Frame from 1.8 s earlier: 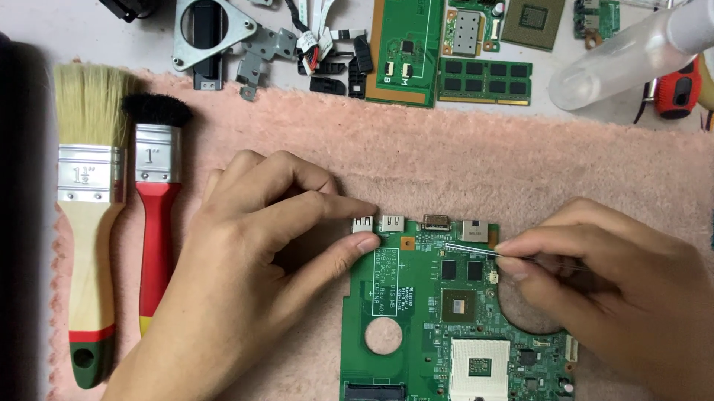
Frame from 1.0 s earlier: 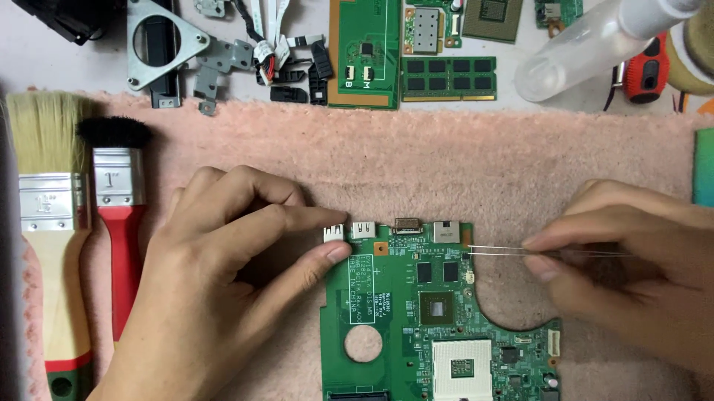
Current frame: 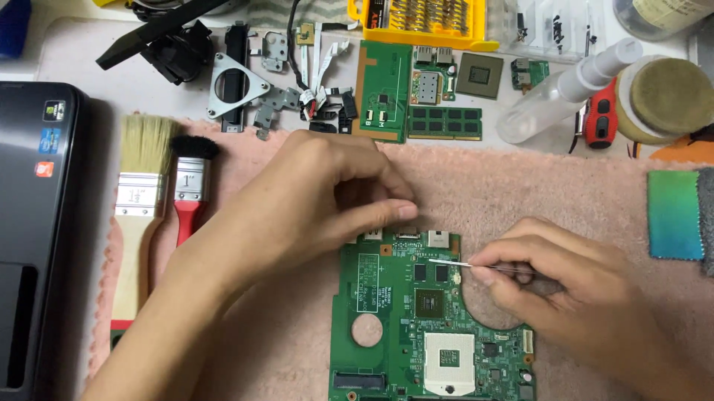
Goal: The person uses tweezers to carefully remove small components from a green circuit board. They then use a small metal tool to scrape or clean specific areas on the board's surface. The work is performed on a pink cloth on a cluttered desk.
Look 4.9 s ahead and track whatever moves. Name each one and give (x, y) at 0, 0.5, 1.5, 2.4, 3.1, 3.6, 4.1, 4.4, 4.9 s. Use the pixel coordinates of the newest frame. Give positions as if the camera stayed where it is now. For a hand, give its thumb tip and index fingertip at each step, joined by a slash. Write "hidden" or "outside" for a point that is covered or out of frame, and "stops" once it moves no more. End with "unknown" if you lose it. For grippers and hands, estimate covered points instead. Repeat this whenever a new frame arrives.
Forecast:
green laptop motherboard: (424, 331) (412, 302) (408, 303) (407, 310) (405, 310) (406, 308) (408, 310) stops
metal tweezers: (496, 268) (528, 271) (488, 273) (496, 292) (498, 288) (496, 288) (491, 291) (490, 291) (486, 302)
left hand: (416, 220)/(408, 213) (406, 219)/(392, 215) (406, 216)/(385, 216) (405, 217)/(385, 215) (405, 215)/(388, 214) (407, 229)/(383, 228) (407, 242)/(389, 234) stops
right hand: (479, 273)/(476, 265) (489, 277)/(485, 266) (478, 280)/(466, 267) (457, 280)/(457, 275) (467, 287)/(453, 276) (465, 289)/(449, 269) (460, 291)/(452, 279) (459, 294)/(452, 281) (453, 294)/(447, 285)

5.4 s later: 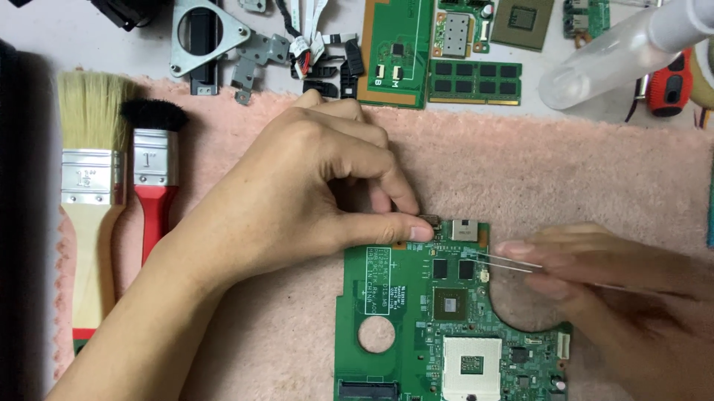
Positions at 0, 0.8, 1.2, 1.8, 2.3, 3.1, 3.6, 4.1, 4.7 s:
green laptop motherboard: (441, 327) (446, 326) (448, 323) (443, 329) (447, 329) (455, 326) stops
metal tweezers: (563, 275) (561, 279) (605, 243) (581, 274) (585, 277) (625, 246) (616, 275) (588, 283) (584, 276)
right hand: (530, 280)/(512, 255) (525, 276)/(503, 258) (564, 255)/(586, 242) (540, 270)/(526, 258) (542, 273)/(529, 266) (586, 257)/(600, 238) (545, 278)/(534, 275) (540, 291)/(529, 285) (537, 281)/(529, 284)

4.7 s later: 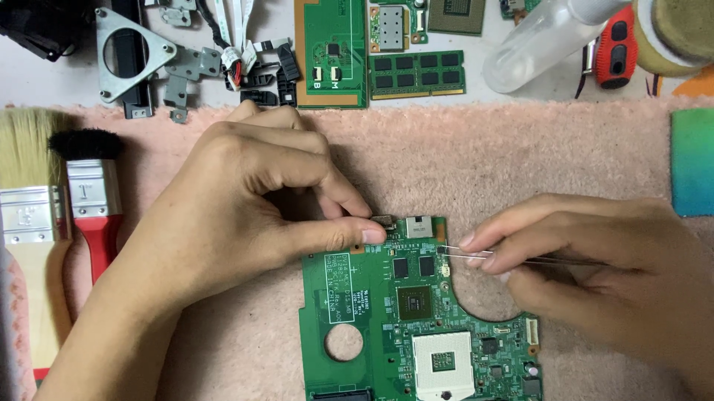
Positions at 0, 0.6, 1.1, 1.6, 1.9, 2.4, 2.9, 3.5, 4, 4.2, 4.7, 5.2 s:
metal tweezers: (539, 260) (538, 252) (540, 255) (538, 253) (537, 255) (536, 254) (532, 256) (534, 265) (528, 264) stops
right hand: (495, 268)/(486, 273) (494, 261)/(487, 271) (496, 263)/(486, 274) (494, 259)/(488, 274) (489, 266)/(482, 273) (491, 264)/(484, 276) (491, 267)/(479, 278) (502, 271)/(495, 286) (499, 277)/(490, 287) (496, 276)/(492, 284) (495, 276)/(484, 286) (495, 274)/(486, 283)

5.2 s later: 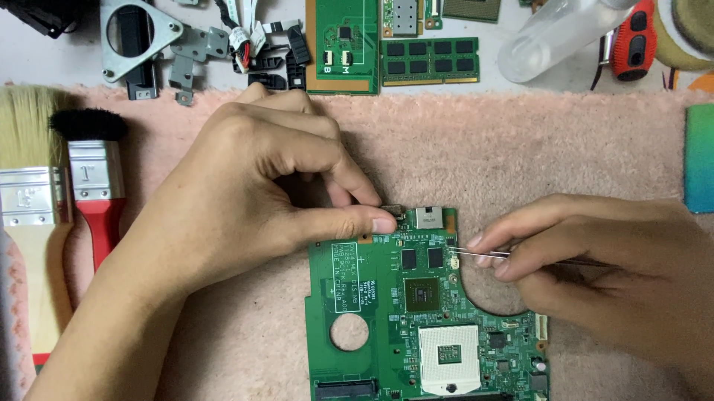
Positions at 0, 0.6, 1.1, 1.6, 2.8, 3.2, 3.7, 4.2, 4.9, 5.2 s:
green laptop motherboard: (415, 321) (415, 321) (416, 321) (416, 322) (412, 343) (416, 351) outside outside outside outside
metal tweezers: (538, 258) (536, 259) (536, 258) (540, 252) (535, 257) (552, 246) (569, 239) (656, 184) outside outside
left hand: (395, 234)/(370, 223) (396, 234)/(370, 221) (395, 233)/(369, 222) (397, 234)/(375, 219) (398, 237)/(375, 222) (390, 231)/(385, 207) (397, 331)/(358, 240) (415, 263)/(407, 223) (363, 393)/(371, 331) outside/(368, 342)
right hand: (506, 268)/(497, 276) (503, 268)/(494, 276) (505, 268)/(494, 273) (509, 260)/(500, 272) (502, 268)/(497, 278) (507, 260)/(508, 263) (529, 253)/(530, 256) (613, 202)/(634, 190) outside/(695, 348) outside/(513, 380)

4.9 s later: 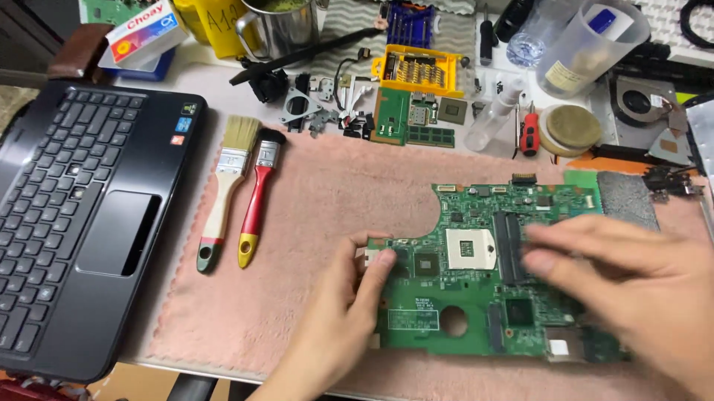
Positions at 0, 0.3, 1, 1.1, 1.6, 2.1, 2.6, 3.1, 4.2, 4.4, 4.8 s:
green laptop motherboard: (482, 271) (456, 272) (445, 264) (446, 265) (445, 262) (442, 262) (428, 263) (426, 260) (419, 250) (419, 250) (415, 256)
metal tweezers: (569, 252) (489, 289) (423, 298) (424, 306) (419, 304) (467, 287) (417, 258) (417, 265) (421, 266) (420, 266) (461, 251)
left hand: (385, 258)/(390, 242) (393, 271)/(387, 252) (386, 347)/(369, 241) (385, 344)/(369, 243) (366, 310)/(370, 247) (361, 323)/(369, 238) (362, 334)/(366, 235) (361, 321)/(366, 234) (347, 285)/(365, 233) (353, 301)/(364, 233) (358, 320)/(363, 233)
right hand: (533, 260)/(528, 224) (467, 292)/(464, 275) (407, 284)/(406, 274) (404, 293)/(402, 279) (406, 294)/(400, 275) (448, 287)/(443, 269) (405, 259)/(404, 250) (410, 269)/(401, 259) (411, 265)/(404, 260) (411, 263)/(402, 258) (425, 257)/(414, 247)

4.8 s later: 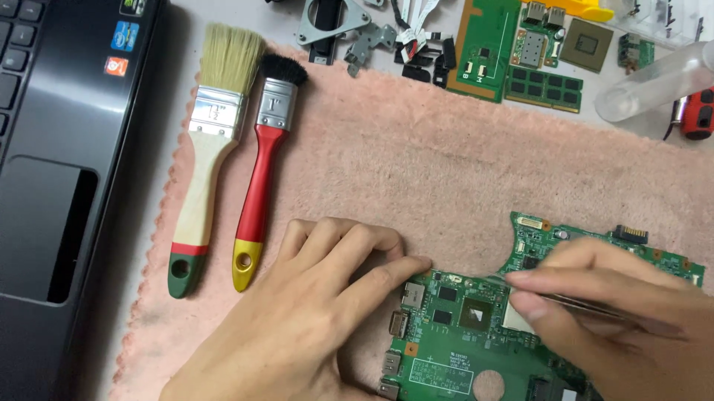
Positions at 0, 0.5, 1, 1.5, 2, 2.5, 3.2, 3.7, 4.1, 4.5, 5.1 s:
green laptop motherboard: (524, 325) (517, 332) (522, 334) (523, 334) (526, 334) (549, 347) (555, 361) (543, 342) stops
metal tweezers: (586, 307) (540, 311) (547, 315) (538, 319) (538, 318) (530, 312) (555, 318) (542, 316) stops
left hand: outside/(429, 260) outside/(426, 262) outside/(427, 263) outside/(426, 264) outside/(427, 262) outside/(436, 265) (436, 338)/(432, 281) (434, 334)/(428, 274) stops
right hand: (514, 297)/(498, 279) (488, 296)/(474, 289) (493, 300)/(476, 291) (485, 297)/(469, 298) (487, 301)/(471, 296) (481, 300)/(477, 296) (490, 306)/(500, 297) (485, 304)/(477, 296) (492, 301)/(476, 288) (486, 304)/(477, 288) (495, 300)/(478, 289)

